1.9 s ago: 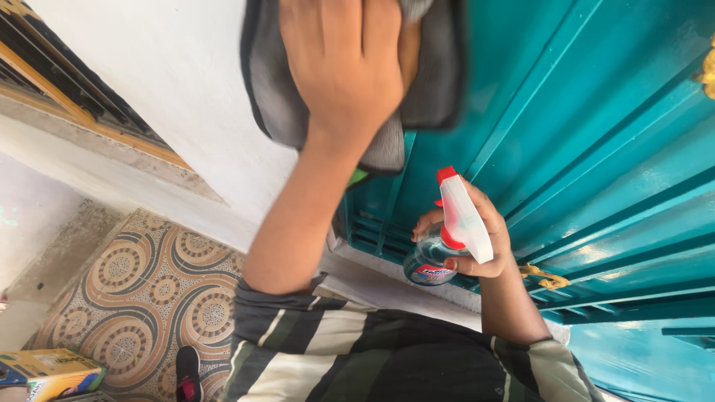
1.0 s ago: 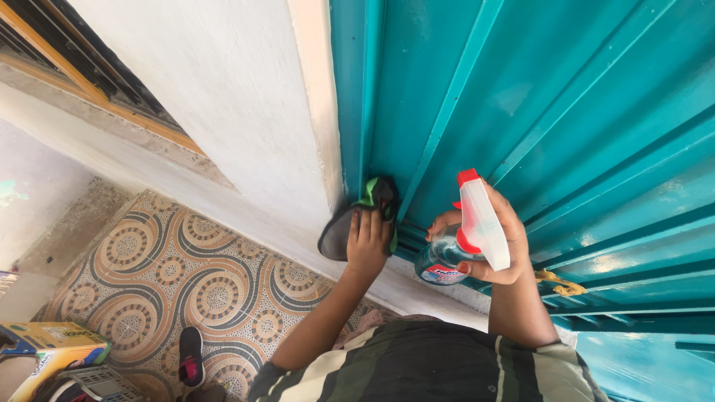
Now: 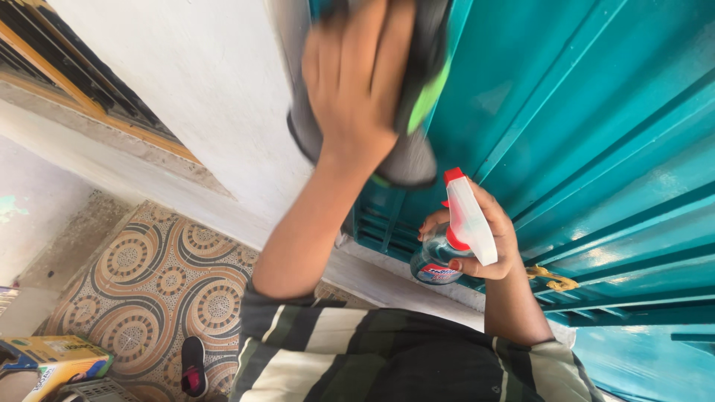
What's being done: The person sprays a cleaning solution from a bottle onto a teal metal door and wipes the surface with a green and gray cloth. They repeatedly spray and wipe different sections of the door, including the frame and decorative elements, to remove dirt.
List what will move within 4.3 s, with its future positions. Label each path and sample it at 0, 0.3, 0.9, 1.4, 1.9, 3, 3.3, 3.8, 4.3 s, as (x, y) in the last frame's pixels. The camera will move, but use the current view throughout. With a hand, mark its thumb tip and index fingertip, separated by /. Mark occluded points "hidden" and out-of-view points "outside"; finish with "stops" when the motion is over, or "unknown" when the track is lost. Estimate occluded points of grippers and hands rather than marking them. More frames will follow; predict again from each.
green and gray cloth: (374, 95) (379, 90) (362, 209) (389, 80) (366, 218) (372, 179) (365, 214) (393, 73) (382, 125)
left hand: (424, 73)/(397, 26) (425, 71)/(407, 29) (376, 214)/(374, 205) (432, 75)/(410, 36) (381, 223)/(375, 215) (392, 184)/(383, 174) (384, 214)/(376, 200) (435, 25)/outside (397, 147)/(390, 123)
right hand: (454, 267)/(460, 183) (454, 269)/(463, 184) (451, 277)/(458, 195) (456, 281)/(464, 194) (453, 279)/(460, 193) (451, 272)/(459, 190) (452, 268)/(457, 187) (456, 271)/(461, 186) (452, 275)/(458, 191)

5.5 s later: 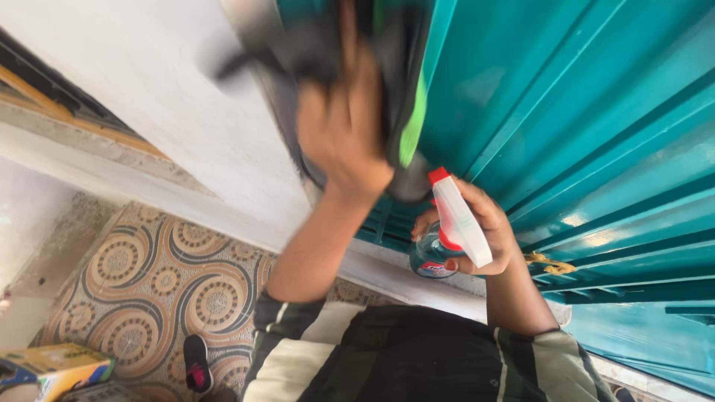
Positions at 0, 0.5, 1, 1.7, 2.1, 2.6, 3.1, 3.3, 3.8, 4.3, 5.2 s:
green and gray cloth: (346, 84) (362, 132) (375, 216) (383, 77) (382, 74) (363, 116) (360, 205) (362, 212) (378, 86) (361, 192) (359, 200)
left hand: (391, 95)/(363, 61) (389, 131)/(377, 111) (368, 210)/(368, 210) (416, 30)/outside (402, 16)/outside (379, 113)/(368, 103) (372, 203)/(370, 197) (367, 206)/(367, 196) (381, 48)/(383, 1) (380, 183)/(370, 171) (376, 191)/(370, 179)
right hand: (450, 268)/(451, 181) (452, 276)/(455, 189) (453, 271)/(456, 182) (450, 273)/(453, 185) (446, 272)/(447, 185) (444, 270)/(438, 184) (439, 269)/(439, 186) (442, 269)/(439, 185) (446, 270)/(443, 184) (442, 266)/(436, 184) (439, 273)/(435, 212)

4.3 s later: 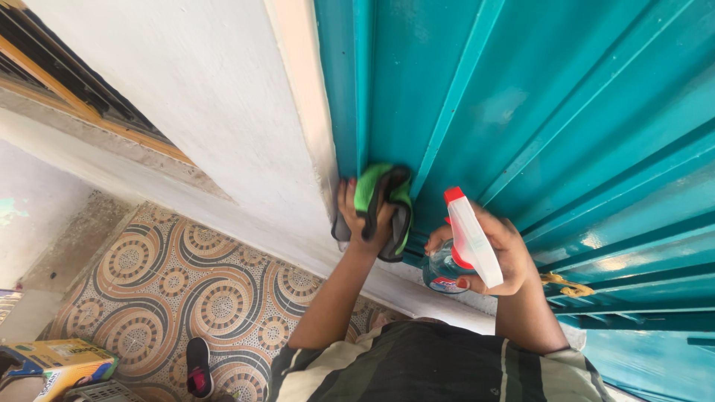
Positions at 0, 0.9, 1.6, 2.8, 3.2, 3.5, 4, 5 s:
green and gray cloth: (378, 204) (375, 212) (374, 209) (372, 212) (373, 212) (373, 212) (374, 211) (376, 236)
spray bottle with red and white trigger: (458, 252) (458, 256) (451, 280) (462, 276) (468, 273) (472, 271) (491, 284) (490, 287)
left hand: (398, 196)/(388, 183) (393, 204)/(387, 191) (390, 204)/(385, 193) (391, 204)/(385, 193) (391, 205)/(385, 194) (391, 203)/(385, 192) (392, 203)/(386, 193) (400, 257)/(402, 229)
right hand: (461, 285)/(459, 203) (457, 292)/(456, 230) (435, 311)/(441, 237) (450, 291)/(459, 228) (456, 269)/(463, 232) (463, 261)/(470, 229) (475, 284)/(498, 239) (486, 281)/(499, 242)

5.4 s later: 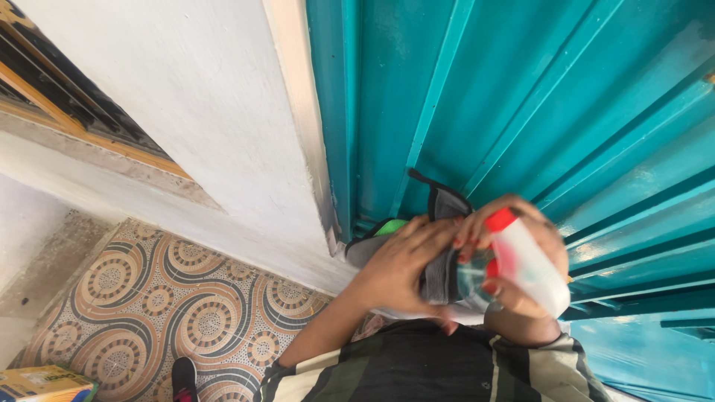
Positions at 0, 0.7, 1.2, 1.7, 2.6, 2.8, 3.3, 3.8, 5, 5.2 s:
green and gray cloth: (419, 240) (393, 246) (374, 244) (431, 165) (414, 224) (412, 231) (509, 131) (488, 154) (513, 114) (541, 104)
spray bottle with red and white trigger: (495, 270) (467, 241) (478, 260) (493, 280) (502, 292) (503, 295) (517, 298) (515, 301) (531, 314) (532, 311)
left hand: (451, 320)/(452, 231) (456, 272)/(423, 225) (402, 284)/(362, 235) (455, 200)/(444, 169) (454, 244)/(443, 218) (435, 252)/(432, 224) (528, 149)/(524, 91) (515, 177)/(506, 120) (546, 91)/(542, 27) (540, 97)/(572, 56)
right hand: (485, 285)/(478, 236) (451, 232)/(471, 198) (457, 265)/(469, 231) (470, 291)/(488, 246) (477, 304)/(497, 254) (478, 306)/(497, 257) (497, 315)/(515, 266) (493, 318)/(511, 268) (516, 337)/(527, 283) (514, 333)/(528, 280)

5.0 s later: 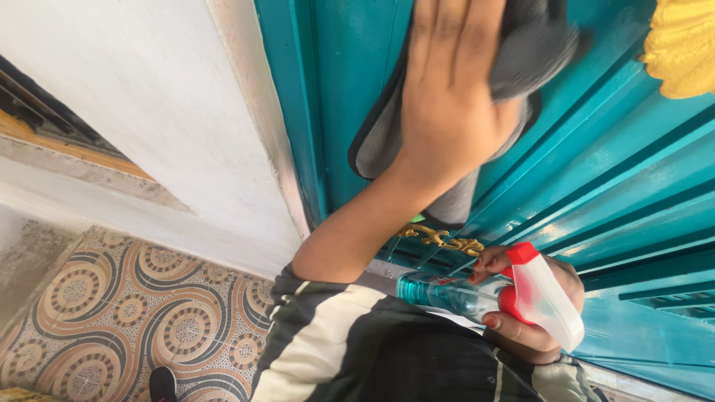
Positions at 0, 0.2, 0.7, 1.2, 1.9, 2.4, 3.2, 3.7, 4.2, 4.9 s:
green and gray cloth: (469, 95) (494, 83) (418, 201) (428, 179) (545, 126) (466, 202) (541, 149) (456, 221) (488, 180) (453, 220)
spray bottle with red and white trigger: (499, 296) (501, 293) (488, 297) (494, 299) (515, 298) (516, 312) (526, 321) (534, 315) (533, 317) (547, 310)
left hand: (502, 70)/(489, 2) (495, 76)/(518, 30) (440, 203)/(436, 193) (452, 197)/(462, 164) (548, 165)/(559, 102) (467, 230)/(479, 197) (544, 169)/(561, 111) (455, 244)/(461, 210) (511, 171)/(513, 140) (477, 230)/(477, 192)
right hand: (486, 319)/(495, 265) (483, 316)/(496, 262) (470, 318)/(480, 266) (475, 319)/(486, 266) (494, 316)/(505, 268) (494, 334)/(505, 280) (508, 339)/(522, 290) (517, 327)/(537, 278) (516, 329)/(537, 280) (530, 319)/(556, 276)

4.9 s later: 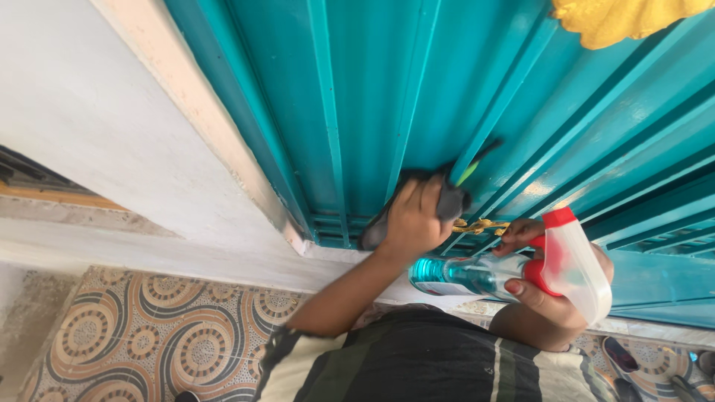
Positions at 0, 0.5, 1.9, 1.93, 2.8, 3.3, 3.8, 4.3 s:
green and gray cloth: (425, 203) (422, 206) (479, 207) (479, 206) (496, 195) (486, 202) (588, 140) (500, 195)
spray bottle with red and white trigger: (521, 272) (529, 272) (548, 288) (549, 289) (565, 298) (572, 305) (576, 317) (573, 308)
left hand: (450, 207)/(441, 172) (441, 209)/(434, 184) (475, 228)/(481, 200) (477, 224)/(483, 197) (509, 218)/(510, 187) (498, 219)/(494, 192) (583, 138)/(593, 77) (515, 207)/(518, 185)
right hand: (506, 284)/(523, 238) (513, 285)/(539, 244) (532, 299)/(551, 252) (536, 299)/(556, 256) (558, 315)/(579, 263) (560, 322)/(585, 267) (573, 336)/(596, 279) (568, 326)/(593, 269)

